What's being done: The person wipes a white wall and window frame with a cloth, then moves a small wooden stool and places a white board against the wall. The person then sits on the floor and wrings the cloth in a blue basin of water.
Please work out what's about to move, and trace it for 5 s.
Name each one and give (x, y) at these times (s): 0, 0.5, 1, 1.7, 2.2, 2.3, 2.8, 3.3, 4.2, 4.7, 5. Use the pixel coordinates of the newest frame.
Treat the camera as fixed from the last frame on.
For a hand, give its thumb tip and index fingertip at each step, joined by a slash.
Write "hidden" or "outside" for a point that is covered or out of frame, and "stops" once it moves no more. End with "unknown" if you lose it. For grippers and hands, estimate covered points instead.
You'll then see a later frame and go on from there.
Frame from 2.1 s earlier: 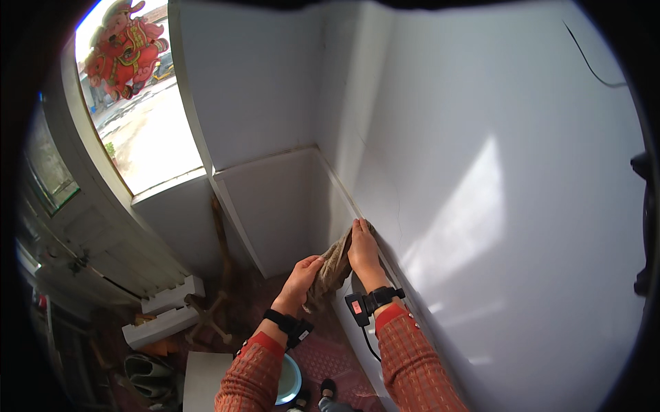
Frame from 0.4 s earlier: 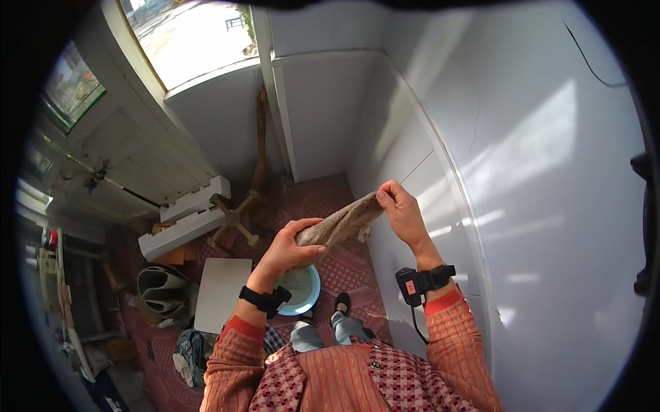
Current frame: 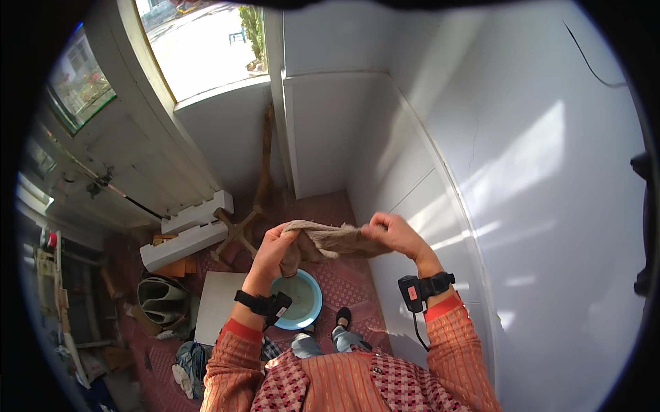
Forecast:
beige cleaning cloth: (332, 239) (350, 239) (382, 200) (392, 176) (381, 147) (379, 141) (371, 124) (368, 117) (358, 114) (335, 115) (307, 116)
left hand: (297, 230)/(305, 227) (331, 248)/(339, 224) (362, 222)/(360, 218) (381, 188)/(378, 188) (375, 156)/(373, 156) (373, 149)/(372, 150) (368, 126)/(367, 127) (364, 119)/(363, 121) (356, 118)/(358, 119) (327, 125)/(329, 123) (309, 129)/(310, 124)
right hand: (361, 229)/(371, 236) (380, 189)/(361, 181) (416, 191)/(432, 171) (415, 167)/(427, 148) (407, 135)/(410, 118) (404, 128)/(408, 111) (394, 107)/(397, 93) (391, 97)/(393, 83) (375, 98)/(376, 85) (357, 91)/(360, 83) (311, 97)/(310, 90)

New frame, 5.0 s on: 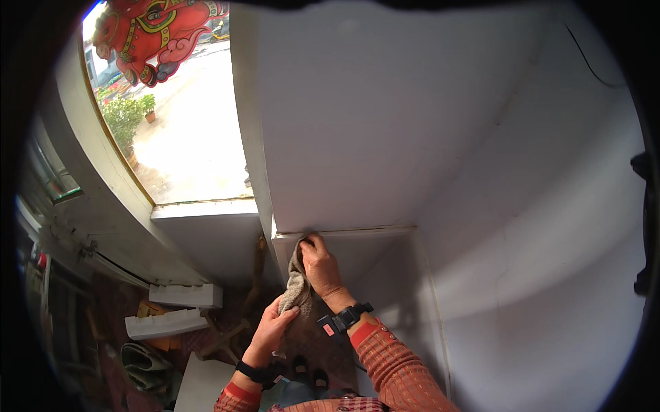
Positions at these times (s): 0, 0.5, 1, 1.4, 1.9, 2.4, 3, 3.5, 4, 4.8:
beige cleaning cloth: (296, 282) (282, 320) (283, 325) (318, 276) (281, 285) (248, 297) (257, 311) (212, 123) (235, 10) (232, 133)
left hand: (297, 307)/(299, 292) (272, 317)/(280, 306) (256, 316)/(276, 308) (297, 286)/(304, 280) (265, 296)/(272, 284) (238, 304)/(244, 292) (242, 313)/(244, 299) (218, 122)/(164, 94) (246, 28)/outside (242, 147)/(210, 111)
right hand: (303, 250)/(303, 240) (303, 311)/(294, 300) (295, 300)/(289, 300) (360, 230)/(363, 234) (303, 232)/(306, 236) (261, 270)/(267, 269) (270, 308)/(266, 292) (283, 266)/(284, 223) (311, 290)/(302, 277) (334, 285)/(325, 278)

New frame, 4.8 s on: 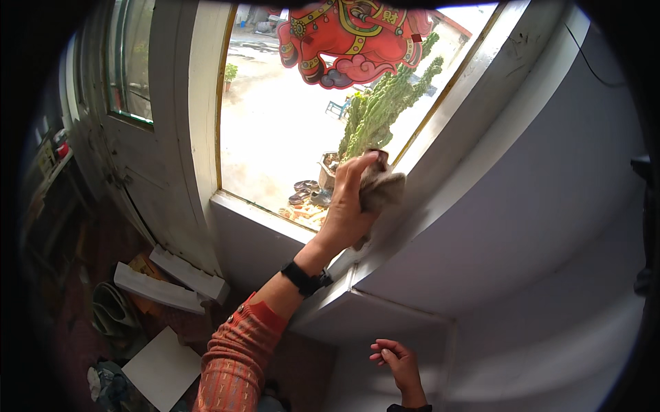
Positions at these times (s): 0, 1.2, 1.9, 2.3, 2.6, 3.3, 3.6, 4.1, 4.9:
beige cleaning cloth: (379, 190) (317, 269) (318, 325) (314, 324) (333, 334) (327, 337) (318, 346) (351, 360) (311, 408)
left hand: (376, 204)/(374, 158) (294, 251)/(311, 242) (293, 313)/(310, 302) (315, 324)/(304, 307) (307, 325)/(326, 311) (296, 322)/(316, 314) (300, 338)/(320, 327) (255, 323)/(284, 308) (267, 312)/(290, 295)
right hand: (383, 349)/(377, 341) (378, 358)/(372, 350) (315, 411)/(318, 398) outside/(321, 408) outside/(320, 410) outside/(318, 404) (337, 381)/(359, 357) (360, 366)/(357, 353) (300, 401)/(302, 386)

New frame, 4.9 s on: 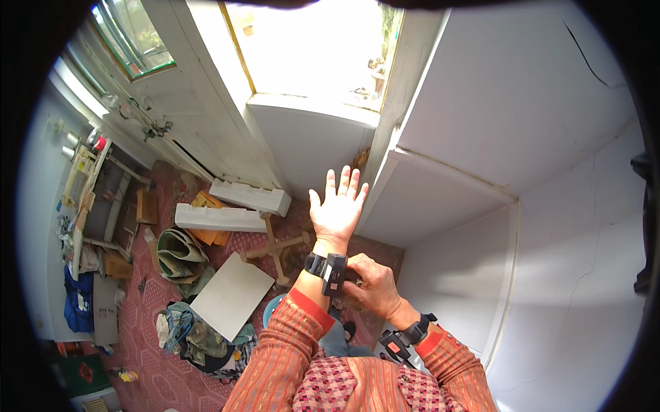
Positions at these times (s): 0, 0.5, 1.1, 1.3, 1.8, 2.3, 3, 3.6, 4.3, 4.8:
beige cleaning cloth: (354, 294) (335, 323) (328, 334) (337, 341) (352, 311) (340, 299) (340, 302) (351, 297) (364, 168) (387, 166)
left hand: (309, 187)/(332, 168) (276, 140)/(296, 121) (268, 124)/(290, 107) (281, 136)/(304, 126) (293, 199)/(307, 187) (302, 195)/(313, 184) (315, 192)/(331, 181) (310, 192)/(338, 179) (372, 172)/(356, 141) (388, 168)/(390, 146)
right hand: (342, 284)/(343, 264) (329, 306)/(320, 301) (311, 314)/(304, 310) (319, 327)/(316, 324) (339, 295)/(337, 289) (330, 290)/(331, 275) (327, 296)/(330, 277) (347, 280)/(350, 270) (404, 219)/(406, 201) (425, 231)/(422, 220)

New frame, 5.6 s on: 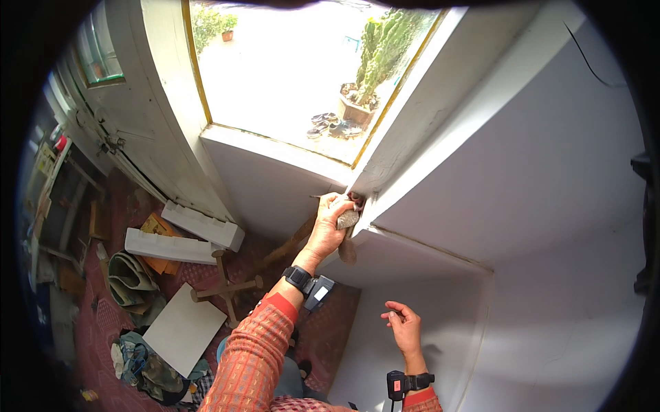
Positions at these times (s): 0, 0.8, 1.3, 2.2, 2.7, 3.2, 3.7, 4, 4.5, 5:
beige cleaning cloth: (348, 218) (332, 242) (312, 271) (324, 268) (336, 320) (467, 298) (424, 386) outside outside outside
left hand: (349, 224)/(356, 207) (329, 251)/(335, 237) (298, 269)/(313, 252) (241, 290)/(251, 282) (274, 306)/(286, 298) (273, 371)/(286, 357) (244, 386)/(257, 375) (223, 390)/(235, 380) (221, 399)/(235, 389) (223, 404)/(235, 395)
right hand: (390, 312)/(387, 303) (365, 294)/(362, 286) (314, 283)/(312, 252) (322, 278)/(322, 274) (343, 326)/(340, 308) (456, 307)/(453, 305) (418, 391)/(415, 391) outside outside outside

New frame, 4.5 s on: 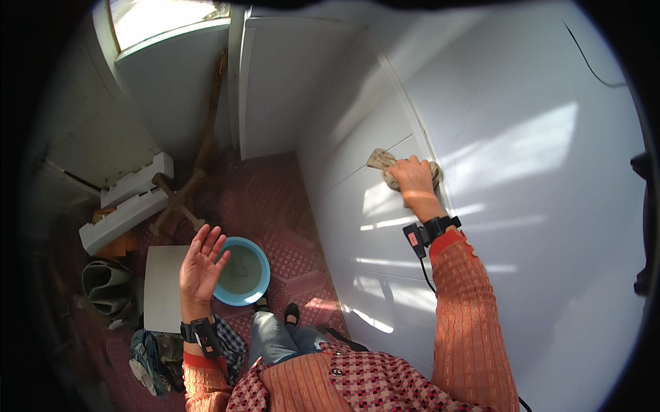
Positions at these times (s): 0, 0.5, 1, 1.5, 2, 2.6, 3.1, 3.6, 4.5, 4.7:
beige cleaning cloth: (399, 170) (394, 256) (328, 257) (292, 244) (428, 236) (359, 144) (350, 208) (319, 183) (319, 227) (355, 185)
left hand: (196, 242)/(206, 227) (198, 244)/(208, 231) (240, 253)/(245, 244) (285, 254)/(296, 244) (224, 240)/(241, 232) (218, 241)/(224, 235) (235, 249)/(239, 245) (236, 226)/(240, 221) (243, 221)/(246, 216) (244, 220)/(247, 214)
right hand: (398, 180)/(393, 180) (395, 262)/(395, 262) (336, 259)/(329, 238) (291, 273)/(304, 225) (423, 250)/(439, 224) (371, 155)/(359, 140) (338, 213)/(332, 205) (329, 188)/(320, 181) (324, 234)/(316, 229) (356, 199)/(349, 188)

